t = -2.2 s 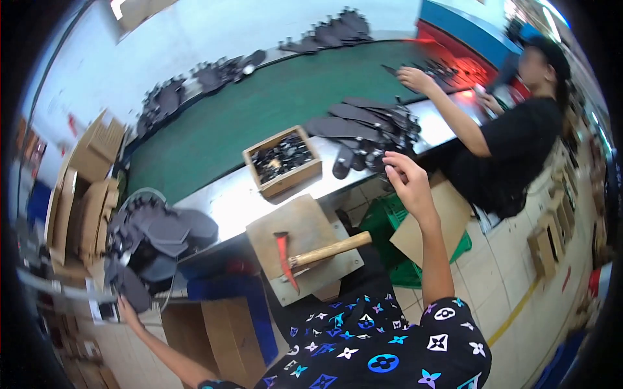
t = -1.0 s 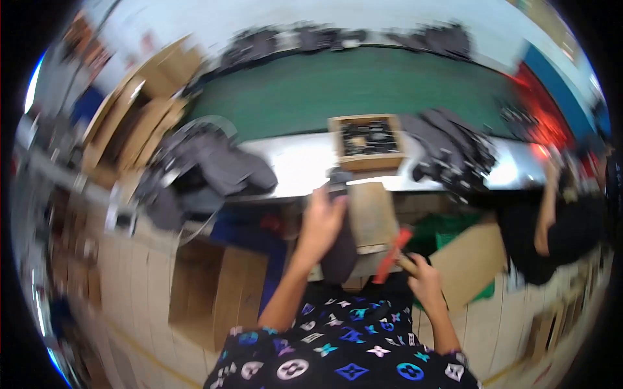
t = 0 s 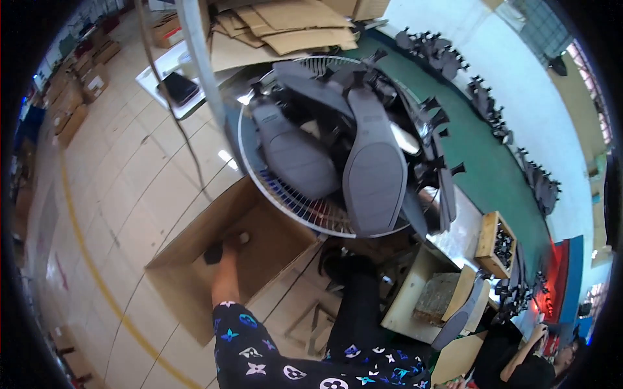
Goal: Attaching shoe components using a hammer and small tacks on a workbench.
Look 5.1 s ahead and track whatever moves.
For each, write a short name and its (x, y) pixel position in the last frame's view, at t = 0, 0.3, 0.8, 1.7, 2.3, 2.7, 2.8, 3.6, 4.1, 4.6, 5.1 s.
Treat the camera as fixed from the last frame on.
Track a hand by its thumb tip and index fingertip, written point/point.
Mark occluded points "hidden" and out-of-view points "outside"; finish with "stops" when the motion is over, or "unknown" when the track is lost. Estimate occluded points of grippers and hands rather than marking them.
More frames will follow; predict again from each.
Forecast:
red-headed hammer with wooden handle: (472, 364) (464, 366) (453, 369) (459, 374) (475, 370) (507, 350) (519, 345) (515, 295) (484, 279) (475, 285) (510, 300)
dark gray heeled shoe sole: (220, 250) (249, 245) (277, 99) (369, 171) stops
dark gray heeled shoe sole: (459, 317) (459, 317) (459, 317) (459, 317) (459, 317) (459, 317) (459, 317) (453, 311) (450, 325) stops
small black heel tip with pin: hidden hidden hidden hidden hidden (515, 277) (521, 301) (499, 300) (490, 295) (482, 291) (473, 286)
left hand: (243, 241)/(242, 231) (248, 244)/(252, 239) (257, 161)/(284, 143) (264, 100)/(259, 79) (484, 236)/(483, 233) (516, 280)/(511, 279) (521, 305)/(516, 305) (478, 283)/(484, 266) (468, 290)/(472, 280) stops
right hand: (472, 377)/(468, 374) (469, 377)/(466, 373) (434, 368)/(432, 364) (457, 362)/(452, 363) (475, 361)/(469, 361) (504, 345)/(501, 341) (514, 341)/(512, 336) (500, 307)/(498, 303) (483, 295)/(487, 288) (478, 301)/(485, 289) (499, 319)/(504, 308)

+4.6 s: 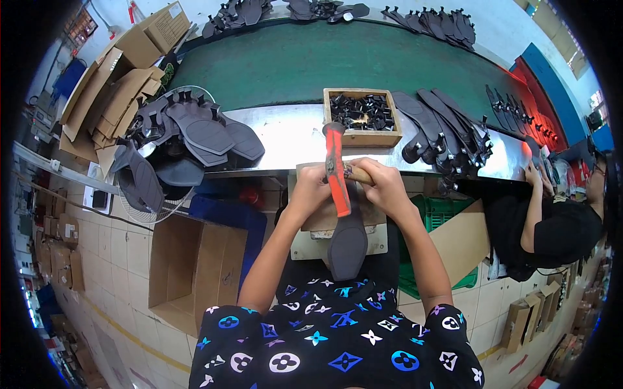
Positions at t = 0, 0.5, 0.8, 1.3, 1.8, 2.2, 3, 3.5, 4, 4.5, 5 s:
red-headed hammer with wooden handle: (346, 171) (392, 160) (383, 177) (437, 203) (351, 208) (345, 230) (345, 230) (345, 230) (345, 230) (355, 238) (425, 270)
dark gray heeled shoe sole: (349, 231) (347, 228) (346, 230) (349, 228) (353, 295) (351, 335) (366, 268) (118, 150) (142, 154) stops
dark gray heeled shoe sole: (419, 115) (419, 115) (419, 115) (419, 115) (419, 115) (419, 115) (419, 115) (419, 115) (429, 96) (318, 215) (344, 216)
small black heel tip with pin: (354, 172) (348, 173) (345, 174) (349, 172) (360, 243) (382, 297) hidden hidden hidden hidden hidden
left hand: (341, 183)/(341, 169) (345, 181)/(346, 168) (345, 184)/(343, 164) (349, 192)/(340, 153) (358, 261)/(367, 260) (370, 316)/(383, 316) (350, 264)/(360, 245) (102, 151)/(103, 143) (244, 139)/(228, 95) (316, 172)/(316, 165) (349, 106)/(345, 105)
right hand: (364, 184)/(354, 168) (382, 191)/(385, 175) (387, 215)/(391, 188) (392, 216)/(394, 191) (369, 217)/(367, 196) (387, 305)/(374, 286) (419, 205)/(411, 191) (432, 180)/(436, 170) (430, 111)/(433, 98) (376, 252)/(382, 226) (407, 270)/(404, 273)

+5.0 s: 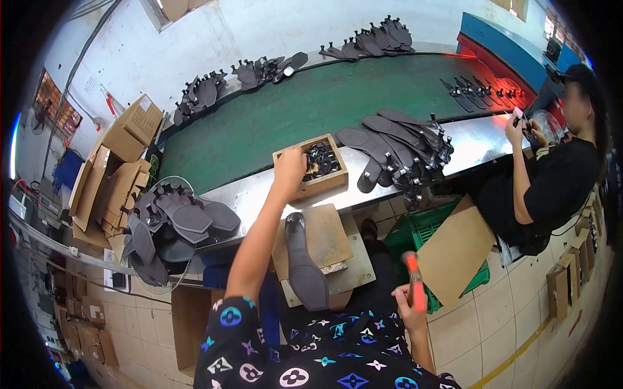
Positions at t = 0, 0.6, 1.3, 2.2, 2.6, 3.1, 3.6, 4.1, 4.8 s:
red-headed hammer with wooden handle: (417, 287) (410, 255) (379, 234) (342, 193) (312, 209) (314, 220) (343, 225) (327, 235) (329, 253)
dark gray heeled shoe sole: (304, 265) (304, 265) (304, 265) (309, 262) (328, 270) (332, 271) (329, 268) (334, 268) (323, 347)
small black heel tip with pin: hidden (311, 156) (324, 253) (320, 215) (317, 218) (314, 222) (311, 225) (317, 252) (329, 310)
left hand: (304, 159)/(302, 159) (309, 160)/(307, 153) (319, 262)/(317, 245) (305, 223)/(299, 210) (313, 229)/(310, 220) (312, 232)/(311, 221) (314, 234)/(306, 211) (317, 240)/(313, 221) (325, 326)/(337, 326)
right hand: (397, 292)/(396, 295) (391, 252)/(387, 251) (332, 259)/(331, 251) (323, 226)/(327, 215) (314, 224)/(319, 216) (322, 231)/(318, 219) (336, 253)/(332, 229) (327, 250)/(322, 229) (336, 311)/(324, 297)

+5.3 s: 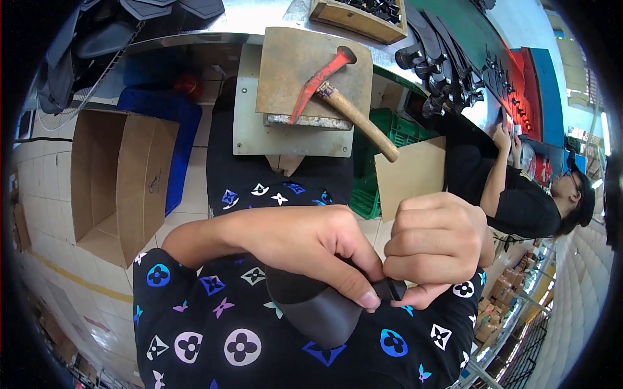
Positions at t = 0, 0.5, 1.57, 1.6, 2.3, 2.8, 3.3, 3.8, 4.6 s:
dark gray heeled shoe sole: (319, 306) (319, 309) (407, 246) (407, 246) (415, 242) (411, 253) (400, 264) (387, 224) hidden
small black heel tip with pin: (394, 289) (399, 284) (385, 206) (385, 207) (384, 198) (385, 208) (378, 209) hidden hidden
left hand: (369, 306)/(376, 300) (362, 304)/(363, 293) (380, 224)/(382, 232) (380, 226)/(380, 234) (381, 218)/(382, 236) (382, 227)/(381, 245) (379, 223)/(384, 224) (335, 190)/(343, 154) outside
right hand: (394, 302)/(391, 262) (395, 299)/(393, 259) (423, 215)/(364, 202) (422, 215)/(364, 203) (431, 206)/(359, 199) (427, 214)/(361, 212) (396, 219)/(364, 203) (427, 131)/(428, 114) (350, 132)/(376, 99)

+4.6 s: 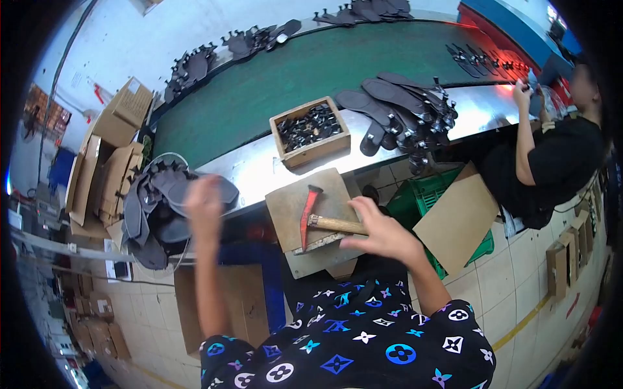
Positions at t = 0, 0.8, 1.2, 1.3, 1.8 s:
red-headed hammer with wooden handle: (329, 224) (429, 238) (453, 256) (459, 253) (460, 274)
dark gray heeled shoe sole: (366, 107) (368, 105) (413, 113) (405, 131) (319, 236)
left hand: (209, 190)/(210, 178) (392, 123)/(382, 104) (398, 109)/(391, 98) (346, 110)/(340, 100) (300, 151)/(297, 141)
right hand: (352, 234)/(358, 198) (415, 249)/(416, 241) (431, 260)/(429, 257) (436, 254)/(432, 251) (426, 260)/(419, 253)

